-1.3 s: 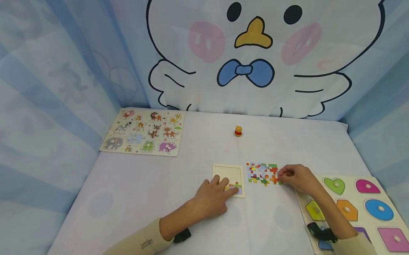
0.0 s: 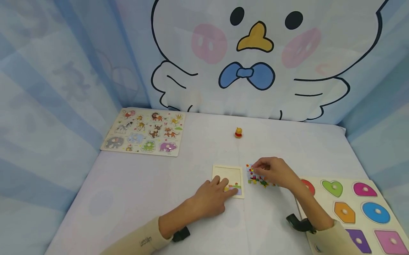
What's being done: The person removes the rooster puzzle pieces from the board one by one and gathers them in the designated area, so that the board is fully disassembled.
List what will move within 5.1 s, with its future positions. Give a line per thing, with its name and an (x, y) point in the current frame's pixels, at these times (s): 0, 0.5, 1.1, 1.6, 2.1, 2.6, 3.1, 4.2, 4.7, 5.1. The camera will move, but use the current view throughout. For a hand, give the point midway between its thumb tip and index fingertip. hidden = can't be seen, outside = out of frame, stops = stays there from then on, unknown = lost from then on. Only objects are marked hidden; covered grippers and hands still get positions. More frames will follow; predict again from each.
purple corner puzzle piece: hidden hidden (218, 188) (218, 188) (218, 188) (218, 188) (218, 188) (231, 181) (255, 193) (253, 193)
left hand: (232, 196) (229, 196) (235, 213) stops
right hand: (255, 170) (225, 181) (224, 183) (223, 185) (224, 185) (224, 184) (224, 184) (236, 178) (261, 189) (258, 189)

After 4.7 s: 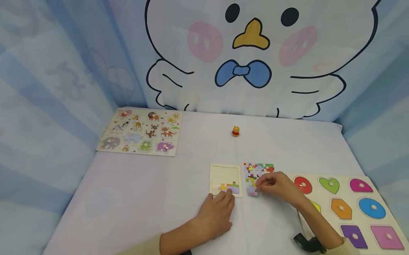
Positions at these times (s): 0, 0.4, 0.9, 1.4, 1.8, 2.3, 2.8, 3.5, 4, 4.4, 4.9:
yellow and purple puzzle piece: (225, 188) (225, 188) (225, 188) (225, 188) (225, 188) (225, 188) (224, 186) (226, 187) (226, 187) (228, 185) (264, 189)
right hand: (258, 187) (256, 187) (255, 187) (255, 188) (255, 187) (235, 181) (230, 183) (231, 184) (232, 184) (236, 182) (269, 185)

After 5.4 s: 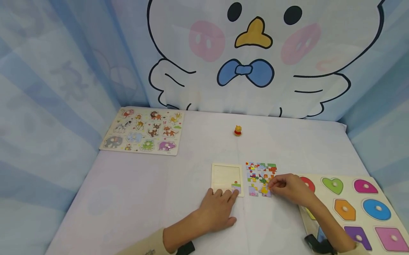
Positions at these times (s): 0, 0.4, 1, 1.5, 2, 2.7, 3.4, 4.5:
green and purple puzzle piece: (236, 186) (236, 186) (236, 186) (236, 186) (236, 186) (235, 188) (236, 188) (281, 192)
left hand: (238, 204) (238, 205) (238, 204) (238, 204) (237, 204) (229, 199) (225, 198) (219, 192)
right hand: (270, 188) (270, 188) (269, 188) (265, 184) (242, 183) (240, 186) (241, 186) (283, 188)

